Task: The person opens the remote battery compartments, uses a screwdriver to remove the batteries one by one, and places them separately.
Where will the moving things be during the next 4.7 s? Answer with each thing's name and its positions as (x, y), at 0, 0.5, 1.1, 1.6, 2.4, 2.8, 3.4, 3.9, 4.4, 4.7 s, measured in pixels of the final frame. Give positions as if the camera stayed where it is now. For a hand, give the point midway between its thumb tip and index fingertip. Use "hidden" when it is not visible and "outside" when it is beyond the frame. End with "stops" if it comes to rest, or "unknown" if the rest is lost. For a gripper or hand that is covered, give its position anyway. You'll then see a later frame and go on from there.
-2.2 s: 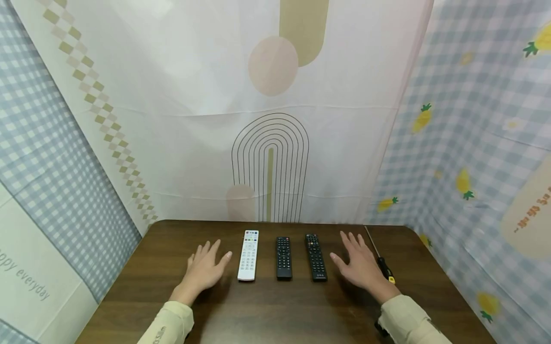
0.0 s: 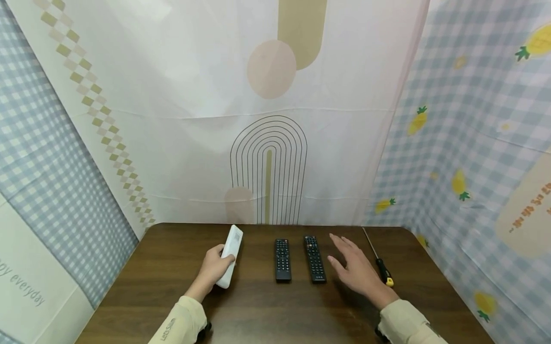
white remote control: (230, 256) (222, 258) (226, 259) (240, 257) (248, 254) (251, 254) (253, 259) stops
white battery cover: (226, 273) (221, 278) (228, 280) (246, 277) (254, 274) (255, 274) (257, 283) (262, 284) stops
left hand: (235, 253) (226, 256) (231, 254) (244, 249) (254, 245) (256, 247) (257, 252) stops
right hand: (331, 246) (335, 247) (322, 249) (282, 262) (256, 270) (256, 268) (256, 269) (260, 266) (259, 261) (260, 261)

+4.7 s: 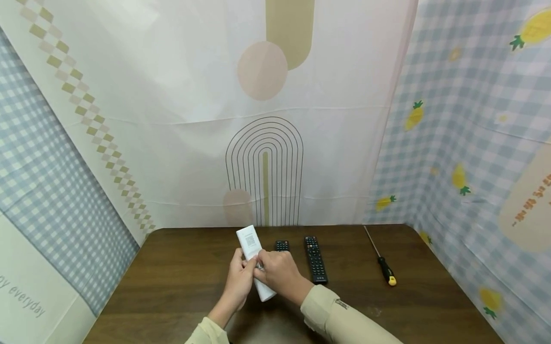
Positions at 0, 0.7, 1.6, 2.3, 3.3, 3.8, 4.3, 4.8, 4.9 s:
white remote control: (255, 262) (251, 258) (240, 255) (207, 275) (197, 275) stops
white battery cover: (263, 287) (258, 281) (262, 270) (270, 267) (253, 273) (244, 275) (244, 270) stops
blue and white battery: hidden hidden (251, 272) (218, 290) (208, 290) stops
blue and white battery: hidden hidden (247, 274) (213, 292) (203, 292) stops
left hand: (258, 253) (255, 250) (242, 247) (210, 265) (199, 265) (200, 266) stops
right hand: (259, 263) (257, 261) (256, 269) (271, 266) (249, 285) (248, 289) (244, 286) stops

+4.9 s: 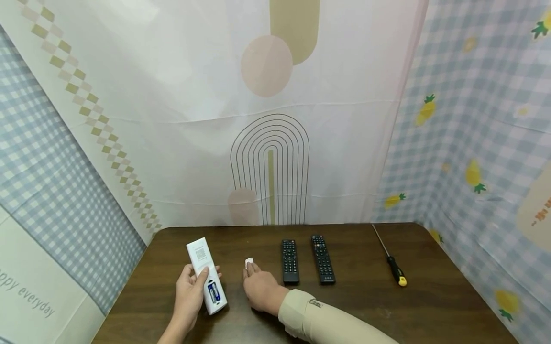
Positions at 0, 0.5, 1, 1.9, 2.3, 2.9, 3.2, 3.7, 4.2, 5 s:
white remote control: (207, 275) (206, 275) (206, 274) (205, 274) (208, 273) (207, 276) (208, 275) (209, 273) (215, 271) (212, 262)
screwdriver with black and yellow handle: (389, 256) (389, 256) (389, 256) (389, 256) (389, 256) (386, 259) (387, 259) (388, 259) (364, 255) (303, 273)
blue and white battery: (216, 291) (216, 290) (215, 290) (215, 290) (217, 289) (216, 292) (217, 291) (219, 289) (226, 286) (225, 275)
blue and white battery: (213, 293) (211, 292) (212, 292) (210, 292) (213, 291) (212, 294) (214, 293) (215, 291) (221, 288) (221, 277)
left hand: (209, 265) (209, 264) (210, 264) (207, 264) (209, 263) (209, 265) (210, 264) (211, 263) (217, 260) (211, 253)
right hand: (249, 283) (250, 282) (300, 271) (378, 252) (390, 257) (388, 265) (388, 265) (389, 259) (365, 260) (309, 279)

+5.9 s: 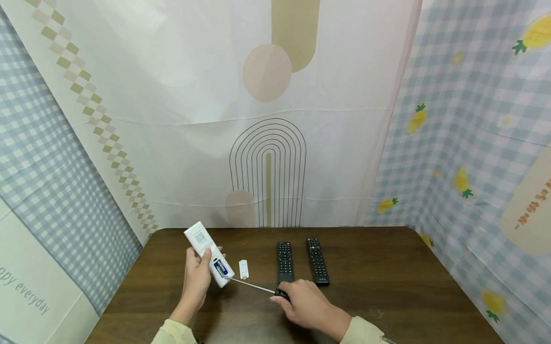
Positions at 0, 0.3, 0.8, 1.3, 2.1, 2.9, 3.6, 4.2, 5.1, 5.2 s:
screwdriver with black and yellow handle: (271, 290) (268, 289) (260, 287) (259, 290) (259, 293) (262, 293) stops
blue and white battery: (223, 267) (224, 265) (222, 260) (217, 261) (214, 262) (223, 262) (261, 272) stops
left hand: (210, 247) (212, 245) (211, 242) (201, 243) (196, 247) (210, 244) (210, 245) (208, 245) (214, 246) (214, 246)
right hand: (278, 298) (274, 297) (265, 291) (261, 296) (262, 300) (265, 300) (263, 300) (264, 299) (266, 296) (267, 295)

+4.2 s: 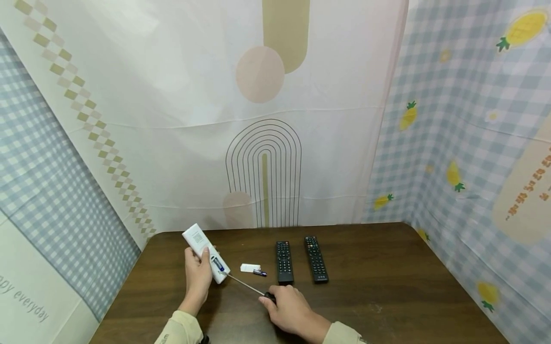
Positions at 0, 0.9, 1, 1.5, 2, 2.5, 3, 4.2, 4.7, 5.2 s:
blue and white battery: (219, 265) (222, 268) (221, 267) (219, 266) (217, 266) (216, 263) (219, 273) (221, 266) (226, 267) (252, 269)

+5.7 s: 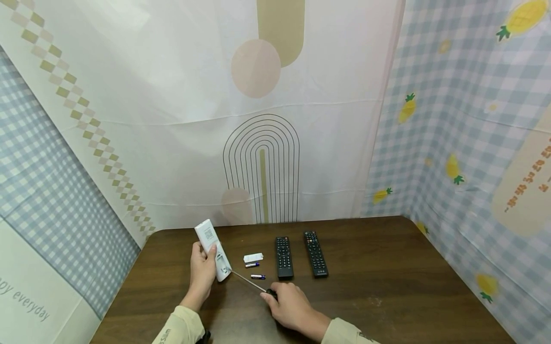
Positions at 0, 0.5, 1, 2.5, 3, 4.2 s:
white remote control: (214, 250) (213, 252) (211, 257) (223, 268) stops
screwdriver with black and yellow handle: (264, 290) (267, 291) (281, 290) (314, 281) (321, 273) (353, 273)
left hand: (214, 242) (214, 244) (211, 248) (225, 263) (224, 266) (216, 275)
right hand: (266, 295) (268, 296) (281, 297) (315, 288) (321, 279) (354, 280)

